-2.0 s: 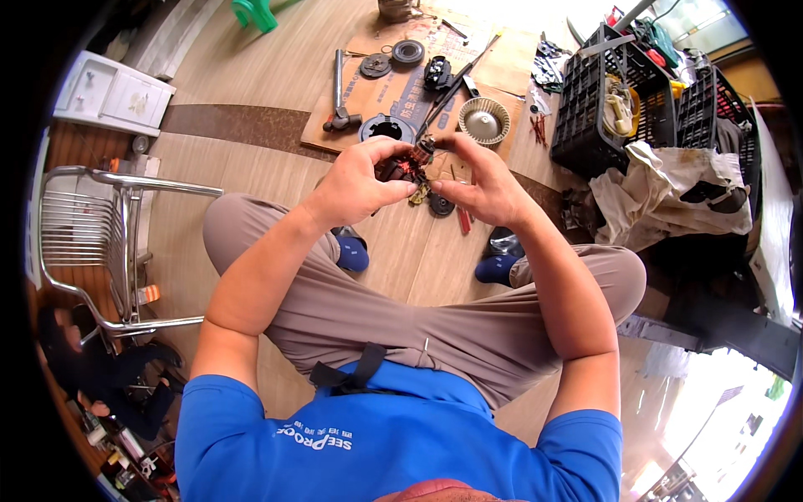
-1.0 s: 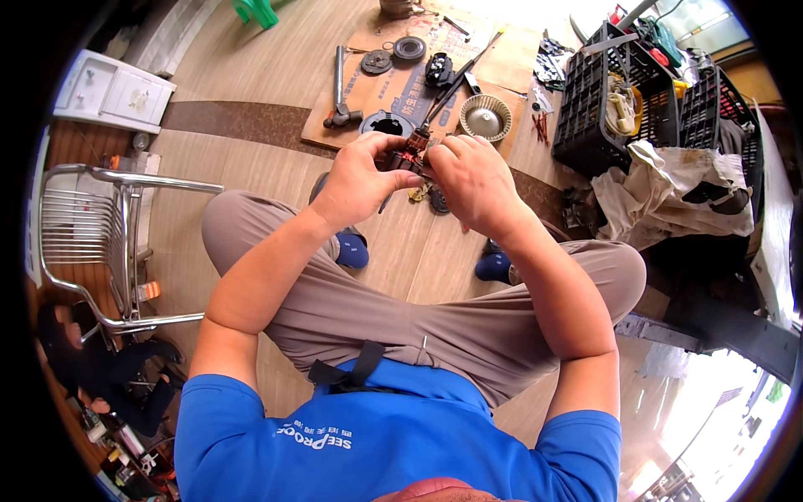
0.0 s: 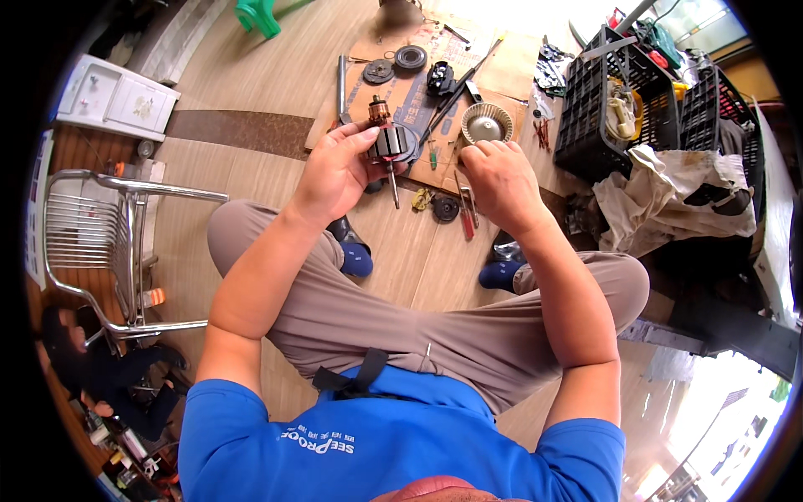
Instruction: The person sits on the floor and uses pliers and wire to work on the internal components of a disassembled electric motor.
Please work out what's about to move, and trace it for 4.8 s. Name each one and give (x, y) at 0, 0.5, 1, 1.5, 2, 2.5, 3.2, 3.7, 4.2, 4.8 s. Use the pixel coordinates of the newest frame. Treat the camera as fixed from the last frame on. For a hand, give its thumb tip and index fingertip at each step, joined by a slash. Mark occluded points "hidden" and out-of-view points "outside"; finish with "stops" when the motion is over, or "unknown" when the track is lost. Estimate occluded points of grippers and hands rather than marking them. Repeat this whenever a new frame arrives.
motor armature with copper windings: (388, 142) (400, 160) (394, 151) (405, 170) (402, 169) (394, 152) (388, 134) (407, 165) (391, 147) (401, 161)
left hand: (368, 127)/(388, 121) (376, 146)/(402, 126) (401, 166)/(402, 142) (408, 192)/(415, 161) (407, 188)/(409, 160) (404, 162)/(401, 141) (368, 132)/(390, 117) (394, 169)/(409, 134) (398, 163)/(394, 130) (405, 177)/(408, 143)
right hand: (473, 169)/(471, 166) (500, 149)/(498, 150) (528, 144)/(532, 143) (437, 191)/(431, 171) (428, 188)/(427, 180) (432, 185)/(432, 182) (460, 181)/(459, 181) (519, 140)/(519, 143) (514, 147)/(517, 143) (431, 180)/(435, 168)

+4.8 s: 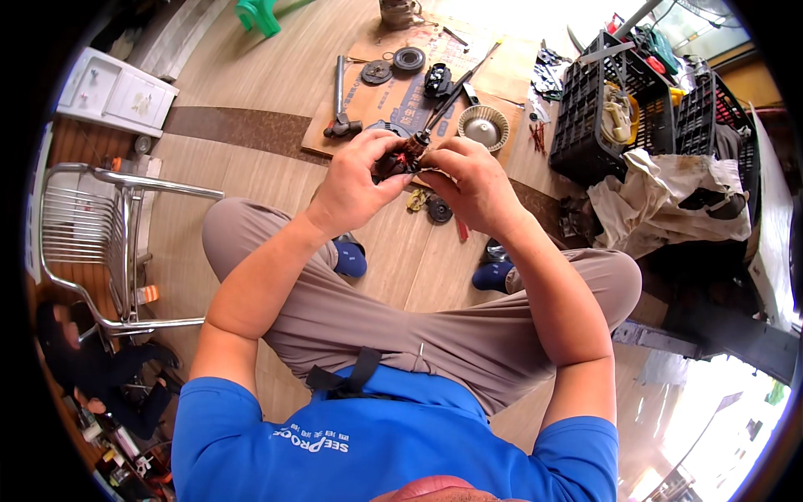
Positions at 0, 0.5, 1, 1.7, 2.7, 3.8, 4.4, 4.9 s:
motor armature with copper windings: (398, 161) (401, 165) (379, 135) (377, 131) (390, 153) (397, 165) (385, 138) (391, 155)
left hand: (401, 176)/(405, 142) (403, 178)/(407, 146) (366, 126)/(377, 118) (350, 122)/(382, 112) (393, 162)/(394, 142) (406, 177)/(408, 159) (362, 127)/(385, 119) (397, 160)/(400, 140)
right hand: (427, 179)/(432, 167) (428, 181)/(430, 175) (433, 191)/(435, 192) (471, 172)/(470, 174) (524, 143)/(529, 141) (427, 184)/(430, 183) (448, 185)/(447, 185) (510, 141)/(514, 146)

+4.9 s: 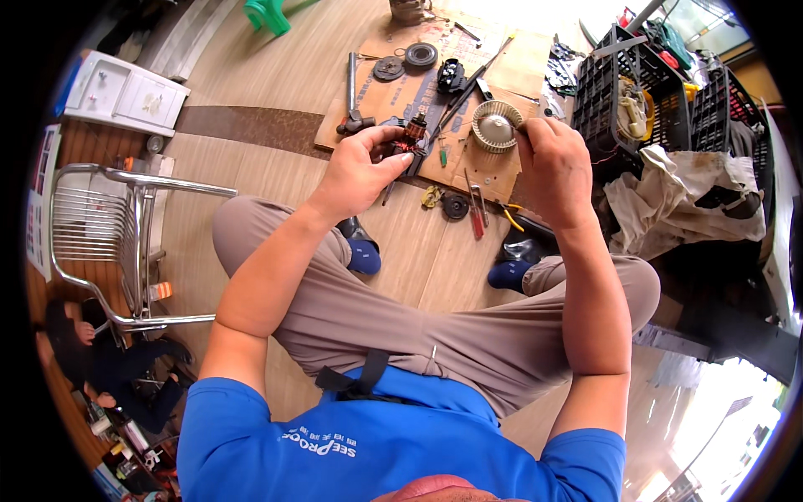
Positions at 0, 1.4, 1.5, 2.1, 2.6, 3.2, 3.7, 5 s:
motor armature with copper windings: (403, 151) (411, 163) (412, 163) (393, 132) (410, 153) (417, 165) (412, 163) (395, 131)
left hand: (409, 156)/(411, 135) (418, 177)/(417, 152) (419, 179)/(419, 153) (373, 123)/(391, 114) (410, 157)/(418, 136) (415, 176)/(424, 149) (417, 176)/(420, 153) (368, 120)/(397, 116)
right hand: (525, 135)/(529, 141) (437, 179)/(437, 170) (437, 179)/(440, 172) (451, 188)/(449, 185) (520, 128)/(526, 131) (478, 169)/(462, 124) (442, 179)/(441, 167) (469, 169)/(468, 168)

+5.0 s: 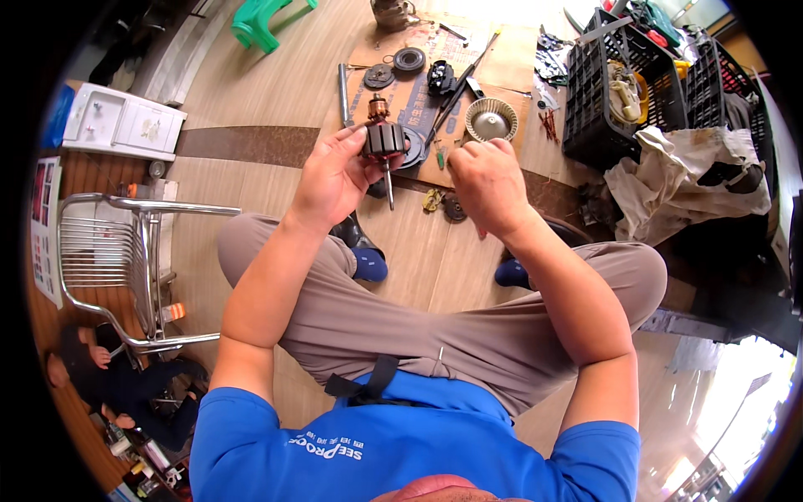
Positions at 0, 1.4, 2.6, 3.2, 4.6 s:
motor armature with copper windings: (384, 139) (405, 174) (402, 161) (407, 169) (403, 163)
left hand: (356, 131)/(385, 124) (414, 188)/(414, 169) (386, 150)/(403, 136) (410, 177)/(408, 156) (386, 153)/(399, 135)
right hand: (463, 170)/(461, 169) (433, 193)/(429, 179) (496, 141)/(496, 144) (487, 155)/(479, 135) (486, 146)/(486, 151)

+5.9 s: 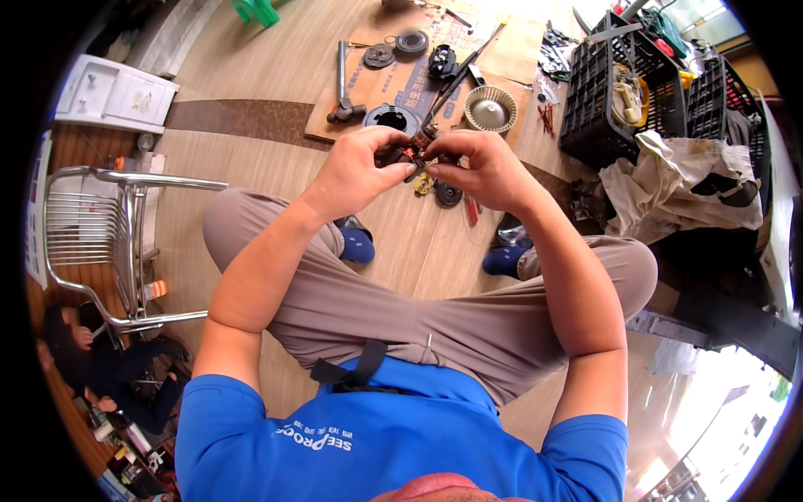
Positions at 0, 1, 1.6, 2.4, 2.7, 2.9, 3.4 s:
motor armature with copper windings: (404, 153) (386, 119) (401, 140) (384, 119) (377, 115) (377, 109) (383, 116)
left hand: (406, 167)/(409, 144) (367, 110)/(386, 105) (390, 135)/(400, 117) (372, 109)/(383, 101) (387, 116)/(381, 99) (386, 113)/(375, 93) (392, 125)/(386, 106)
right hand: (435, 172)/(432, 159) (438, 172)/(441, 171) (526, 114)/(524, 114) (495, 133)/(508, 135) (504, 131)/(517, 134) (499, 131)/(514, 134) (521, 117)/(528, 116)

